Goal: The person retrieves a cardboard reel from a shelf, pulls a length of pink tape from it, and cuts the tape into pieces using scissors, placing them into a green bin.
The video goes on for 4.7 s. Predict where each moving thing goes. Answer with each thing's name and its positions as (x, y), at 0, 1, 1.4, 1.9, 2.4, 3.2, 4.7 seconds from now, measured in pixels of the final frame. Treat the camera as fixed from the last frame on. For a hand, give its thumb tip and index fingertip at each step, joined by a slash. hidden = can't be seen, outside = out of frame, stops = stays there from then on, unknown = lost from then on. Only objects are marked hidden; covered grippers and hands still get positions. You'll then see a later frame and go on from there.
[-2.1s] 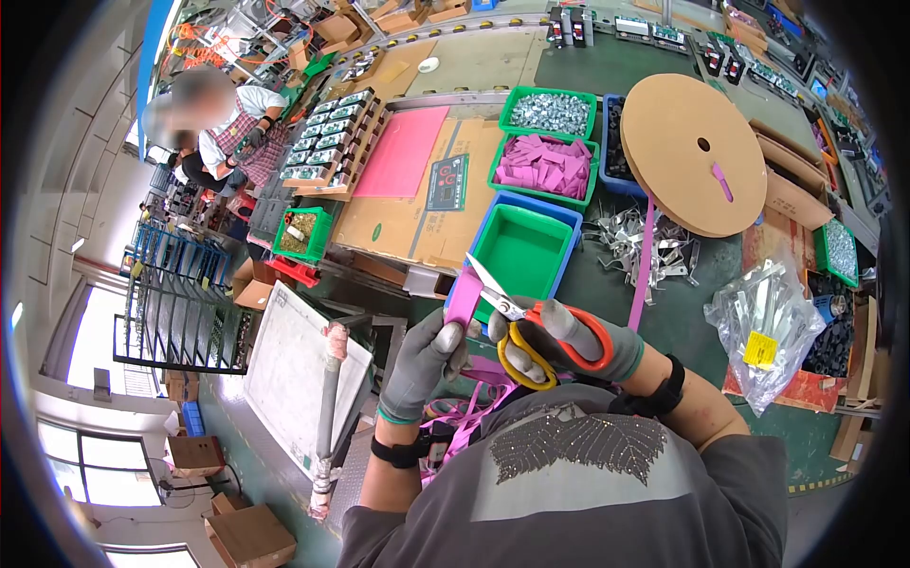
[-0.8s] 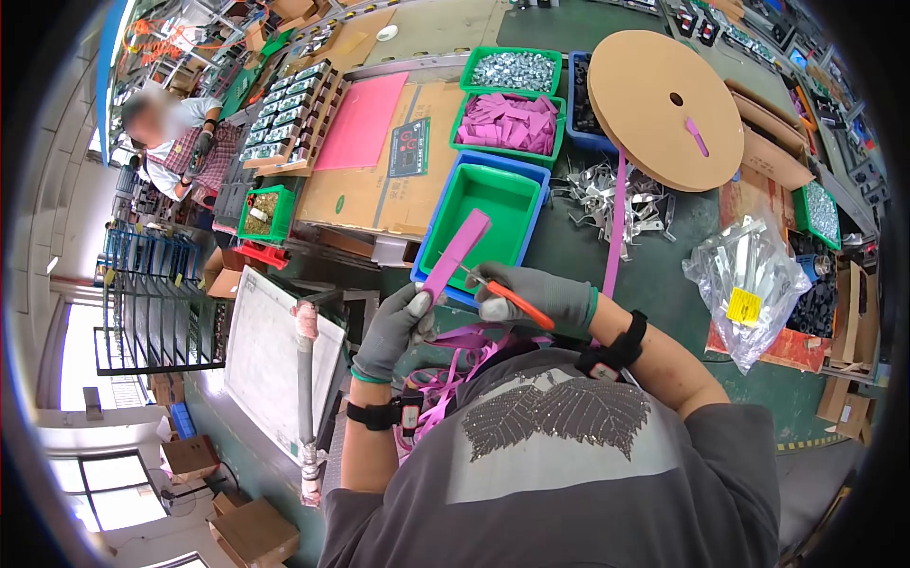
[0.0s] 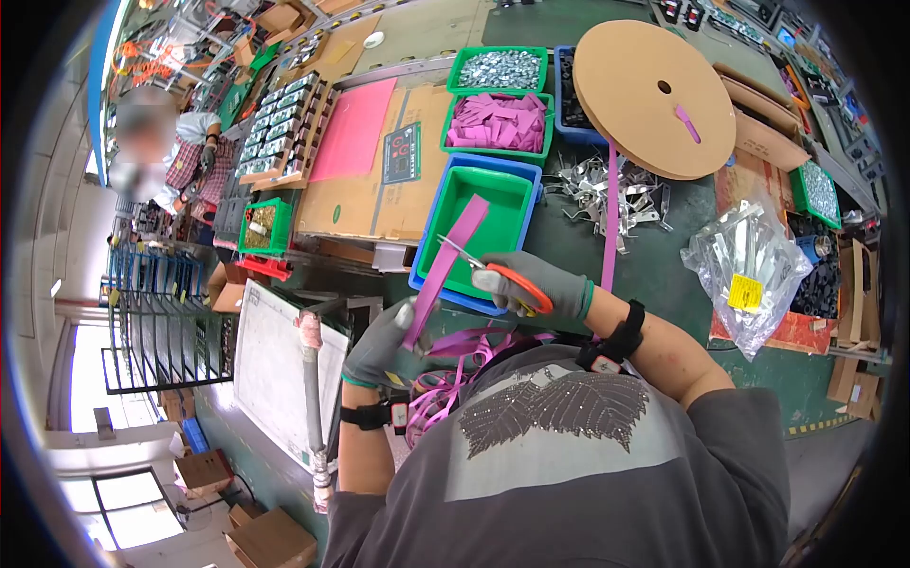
orange and yellow scissors: (495, 273) (491, 282) (492, 276) (508, 288) (495, 280) stops
long pink tape strip: (427, 301) (440, 275) (436, 283) (428, 265) (447, 269) (435, 262) (450, 263)
left hand: (416, 306)/(433, 312) (424, 300)/(437, 305) (425, 303)/(438, 305) (414, 286)/(429, 294) (432, 293)/(445, 299) (425, 283)/(439, 294) (440, 279)/(454, 290)
right hand: (483, 287)/(477, 282) (472, 290)/(463, 288) (482, 278)/(470, 281) (490, 294)/(483, 292) (476, 289)/(467, 282) (483, 307)/(475, 288) (479, 291)/(469, 282)

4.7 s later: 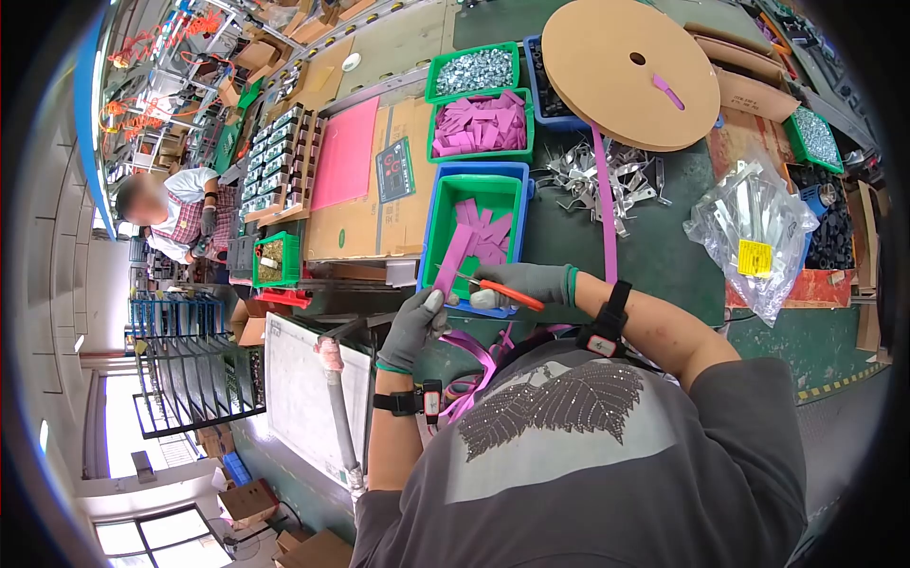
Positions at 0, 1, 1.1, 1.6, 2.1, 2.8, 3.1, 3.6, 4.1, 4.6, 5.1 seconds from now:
orange and yellow scissors: (492, 287) (496, 285) (497, 285) (496, 268) (504, 294) (497, 286) (497, 279) (511, 293) stops
long pink tape strip: (446, 274) (449, 274) (450, 274) (442, 298) (433, 282) (447, 288) (442, 300) (437, 352) (444, 353) stops
left hand: (438, 291)/(454, 299) (440, 293)/(458, 299) (442, 291)/(459, 299) (431, 308)/(453, 316) (424, 305)/(442, 311) (436, 308)/(454, 315) (432, 313)/(452, 319) (430, 294)/(448, 300) stops
right hand: (478, 297)/(469, 289) (481, 300)/(475, 288) (481, 298)/(474, 287) (487, 277)/(476, 275) (491, 306)/(485, 299) (481, 301)/(473, 292) (486, 286)/(485, 289) (502, 292)/(493, 300) (504, 304)/(494, 298) (508, 304)/(491, 302) (502, 292)/(503, 307)

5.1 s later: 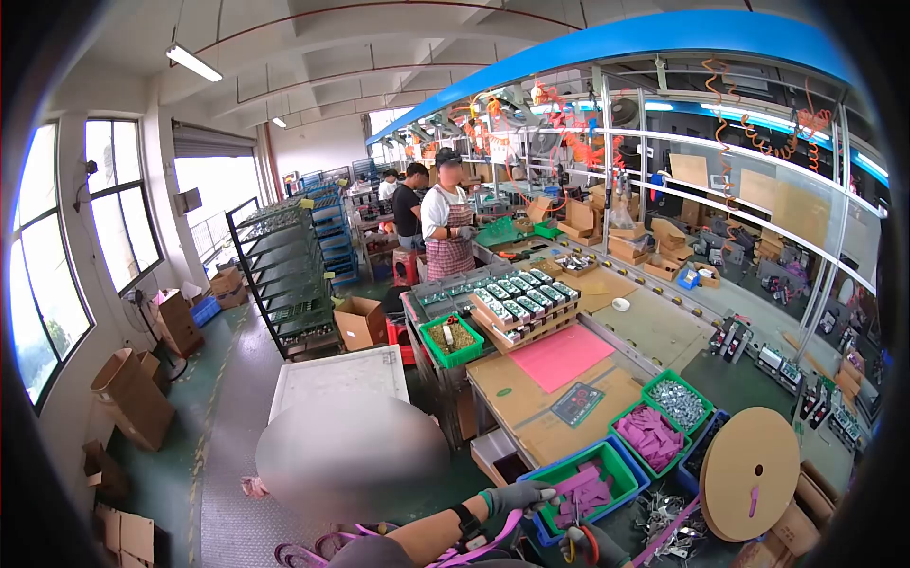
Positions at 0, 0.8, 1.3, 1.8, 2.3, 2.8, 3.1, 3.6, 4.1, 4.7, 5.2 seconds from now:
orange and yellow scissors: (577, 531) (584, 531) (586, 526) (589, 520) (601, 506) (574, 528) (584, 519) (582, 517) (584, 527) (585, 518) (586, 516)
long pink tape strip: (512, 521) (574, 482) (580, 492) (581, 490) (545, 488) (556, 486) (556, 494) (555, 494) (557, 479) (571, 483) (577, 487)
left hand: (556, 490)/(555, 504) (562, 488)/(563, 500) (568, 497)/(566, 509) (571, 494)/(568, 506) (527, 491)/(522, 504) (544, 489)/(540, 502) (543, 496)/(538, 509) (542, 496)/(537, 508) (547, 482)/(545, 496) (565, 488)/(564, 498) (570, 490)/(570, 500)
right hand: (579, 527)/(566, 534) (572, 534)/(569, 524) (573, 521)/(574, 519) (576, 519)/(577, 515) (589, 504)/(586, 510) (564, 531)/(557, 524) (573, 516)/(568, 505) (572, 515)/(566, 509) (579, 524)/(572, 523) (572, 519)/(570, 507) (574, 514)/(570, 506)

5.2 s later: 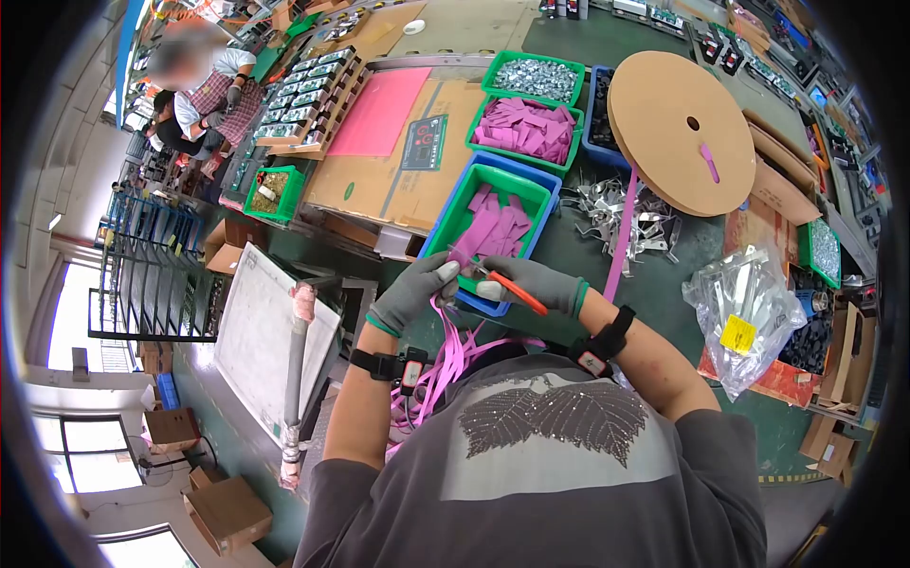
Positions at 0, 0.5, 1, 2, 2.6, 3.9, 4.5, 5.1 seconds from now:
orange and yellow scissors: (500, 280) (512, 259) (510, 294) (509, 269) (502, 289) (512, 276) (503, 271) (509, 257)
long pink tape strip: (462, 253) (424, 288) (425, 254) (441, 272) (452, 255) (426, 250) (450, 258) (425, 283)
left hand: (455, 263)/(468, 272) (404, 303)/(416, 314) (407, 270)/(422, 282) (423, 288)/(435, 302) (441, 266)/(454, 277) (415, 266)/(428, 279) (438, 271)/(449, 288) (413, 292)/(426, 307)
right hand: (479, 294)/(477, 275) (498, 243)/(510, 273) (496, 307)/(485, 299) (492, 280)/(481, 269) (481, 304)/(482, 287) (496, 277)/(492, 283) (482, 281)/(476, 271) (494, 271)/(487, 265)

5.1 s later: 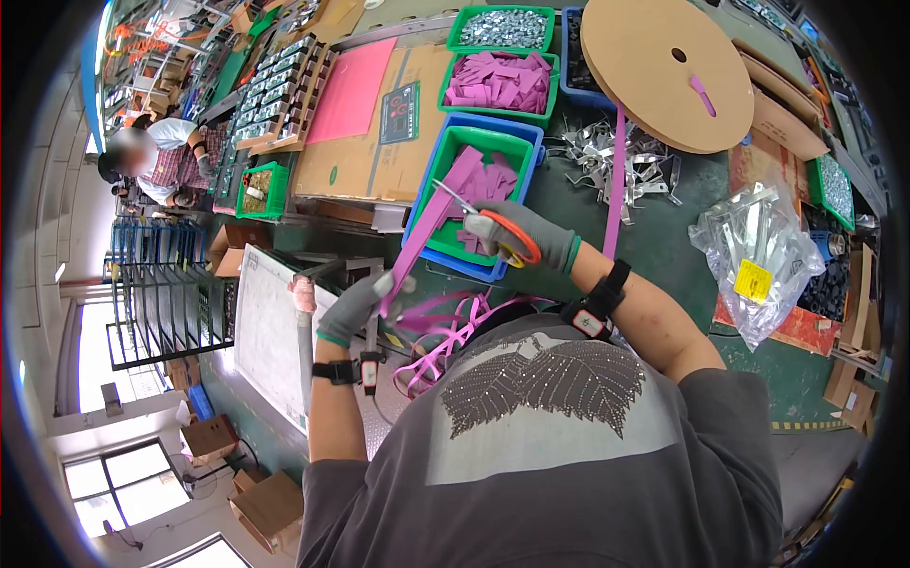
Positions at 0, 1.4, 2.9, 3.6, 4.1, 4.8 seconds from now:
orange and yellow scissors: (489, 220) (485, 240) (498, 242) (504, 221) (485, 241) (488, 229)
long pink tape strip: (407, 260) (417, 248) (449, 221) (400, 234) (418, 243) (420, 232)
left hand: (394, 272)/(412, 285) (403, 269)/(417, 278) (439, 229)/(448, 240) (387, 252)/(402, 259) (403, 259)/(420, 267) (408, 248)/(423, 257)
right hand: (475, 238)/(468, 232) (461, 251)/(454, 238) (471, 257)/(475, 240) (484, 232)/(488, 235) (462, 253)/(455, 244) (471, 240)/(470, 240)

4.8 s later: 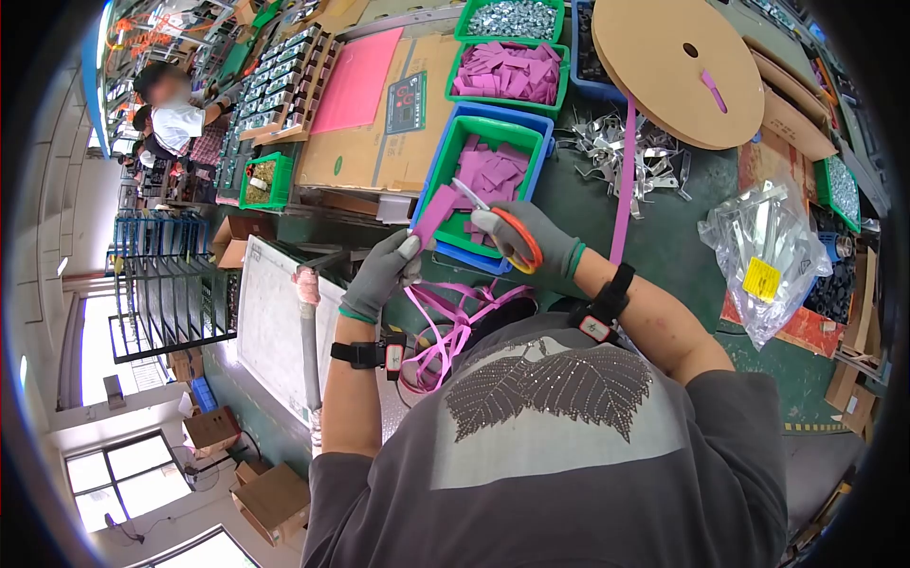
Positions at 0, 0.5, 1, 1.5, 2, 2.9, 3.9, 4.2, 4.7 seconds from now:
orange and yellow scissors: (498, 220) (497, 244) (498, 226) (511, 239) (494, 230) (496, 225) (501, 241) (502, 221) (519, 244)
long pink tape strip: (428, 223) (452, 209) (427, 246) (402, 221) (416, 238) (424, 232) (456, 213) (430, 243) (395, 216)
left hand: (416, 238)/(431, 248) (442, 224)/(449, 235) (422, 248)/(437, 257) (386, 236)/(404, 246) (397, 260)/(415, 266) (405, 253)/(422, 260) (443, 228)/(454, 237) (420, 247)/(440, 258) (383, 227)/(403, 236)
right hand: (480, 231)/(480, 231) (469, 260)/(478, 242) (479, 241)/(478, 233) (497, 249)/(493, 256) (470, 246)/(458, 226) (480, 235)/(468, 227) (477, 254)/(478, 239) (490, 238)/(482, 231) (501, 246)/(495, 253)

